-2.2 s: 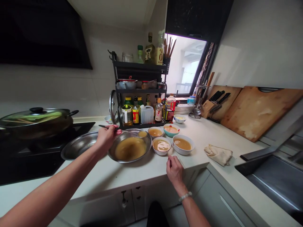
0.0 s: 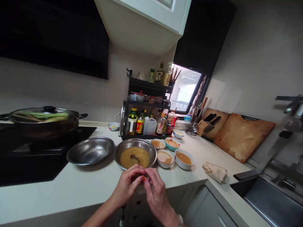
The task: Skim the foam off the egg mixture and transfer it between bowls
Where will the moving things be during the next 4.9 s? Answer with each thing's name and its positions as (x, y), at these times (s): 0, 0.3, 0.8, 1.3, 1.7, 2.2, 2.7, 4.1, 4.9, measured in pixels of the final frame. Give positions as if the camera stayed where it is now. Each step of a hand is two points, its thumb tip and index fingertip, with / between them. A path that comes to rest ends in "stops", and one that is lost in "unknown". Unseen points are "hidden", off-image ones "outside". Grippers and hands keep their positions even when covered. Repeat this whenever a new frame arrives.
steel ladle with black handle: (139, 165) (142, 166) (137, 162) (141, 164) (143, 163) (141, 159) (143, 157) (139, 150) (144, 150)
left hand: (144, 176)/(147, 176) (92, 164)/(93, 164) (78, 160)/(77, 165) (76, 171)/(70, 178) (76, 171)/(71, 178) (76, 172)/(71, 178) (77, 171)/(71, 177) stops
right hand: (149, 178)/(144, 171) (151, 171)/(148, 167) (144, 162)/(146, 161) (150, 160)/(150, 161) (153, 157)/(153, 157) (146, 154)/(147, 154) (150, 152)/(151, 153) (144, 150)/(142, 149) (152, 145)/(153, 145)

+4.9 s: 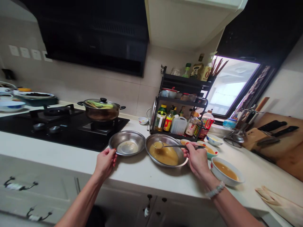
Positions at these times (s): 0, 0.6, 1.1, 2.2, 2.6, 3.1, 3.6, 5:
steel ladle with black handle: (176, 146) (150, 141) (171, 148) (159, 137) (160, 139) (171, 151) (172, 142) (173, 150)
right hand: (185, 142)/(186, 143) (157, 138)/(155, 139) (176, 147)/(174, 147) (168, 131)/(169, 133) (165, 142)/(164, 141) (179, 146)/(180, 148) (182, 137)/(184, 139) (182, 145)/(183, 146)

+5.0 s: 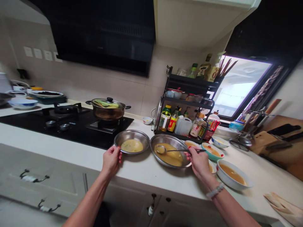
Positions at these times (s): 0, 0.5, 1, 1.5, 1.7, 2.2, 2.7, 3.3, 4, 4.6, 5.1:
steel ladle with black handle: (178, 151) (171, 139) (163, 140) (176, 150) (178, 150) (170, 140) (168, 141) (178, 151) (162, 139) (179, 149) (179, 149)
right hand: (187, 146)/(189, 147) (180, 134)/(182, 136) (168, 143)/(167, 141) (184, 147)/(185, 148) (187, 146)/(188, 147) (179, 134)/(181, 136) (172, 146)/(171, 143) (187, 147)/(189, 147) (171, 135)/(171, 137) (183, 148)/(183, 148) (189, 146)/(191, 146)

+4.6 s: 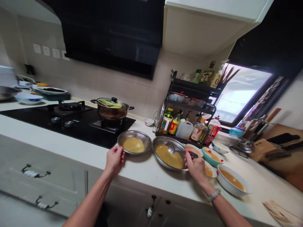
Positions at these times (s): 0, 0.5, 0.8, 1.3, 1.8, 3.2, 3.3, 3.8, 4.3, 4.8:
steel ladle with black handle: (181, 152) (181, 152) (181, 145) (162, 141) (181, 155) (170, 143) (179, 149) (185, 158) (185, 151) (168, 141)
right hand: (186, 151)/(185, 151) (191, 150)/(193, 150) (191, 141)/(193, 143) (169, 145)/(167, 143) (187, 153)/(187, 153) (177, 151)/(174, 148) (184, 152)/(182, 150) (194, 154)/(195, 156) (195, 148)/(197, 149) (177, 138)/(177, 139)

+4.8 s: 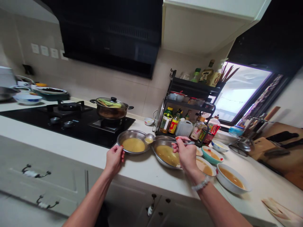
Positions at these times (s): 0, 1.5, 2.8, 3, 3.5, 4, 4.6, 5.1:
steel ladle with black handle: (167, 141) (184, 147) (183, 154) (183, 154) (179, 144) (168, 141) (178, 156) (183, 151)
right hand: (176, 137)/(177, 138) (194, 144)/(197, 145) (192, 151)/(193, 153) (193, 152)/(195, 153) (190, 141)/(193, 142) (173, 146)/(171, 144) (188, 152)/(190, 153) (194, 148)/(196, 149)

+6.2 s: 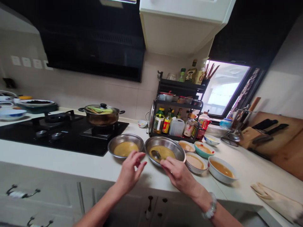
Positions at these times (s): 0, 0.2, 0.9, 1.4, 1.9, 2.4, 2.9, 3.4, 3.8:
steel ladle with black handle: (162, 162) (159, 163) (148, 150) (148, 147) (143, 147) (145, 151) (143, 147) (135, 140) (118, 138)
left hand: (143, 161)/(145, 155) (160, 165)/(162, 165) (144, 145)/(144, 147) (146, 145)/(146, 144) (143, 142)/(142, 143) (140, 143)/(139, 142) (136, 140)/(136, 139) (125, 136)/(127, 135) (113, 137)/(114, 136)
right hand: (164, 166)/(159, 167) (162, 171)/(157, 168) (179, 160)/(181, 168) (181, 162)/(182, 171) stops

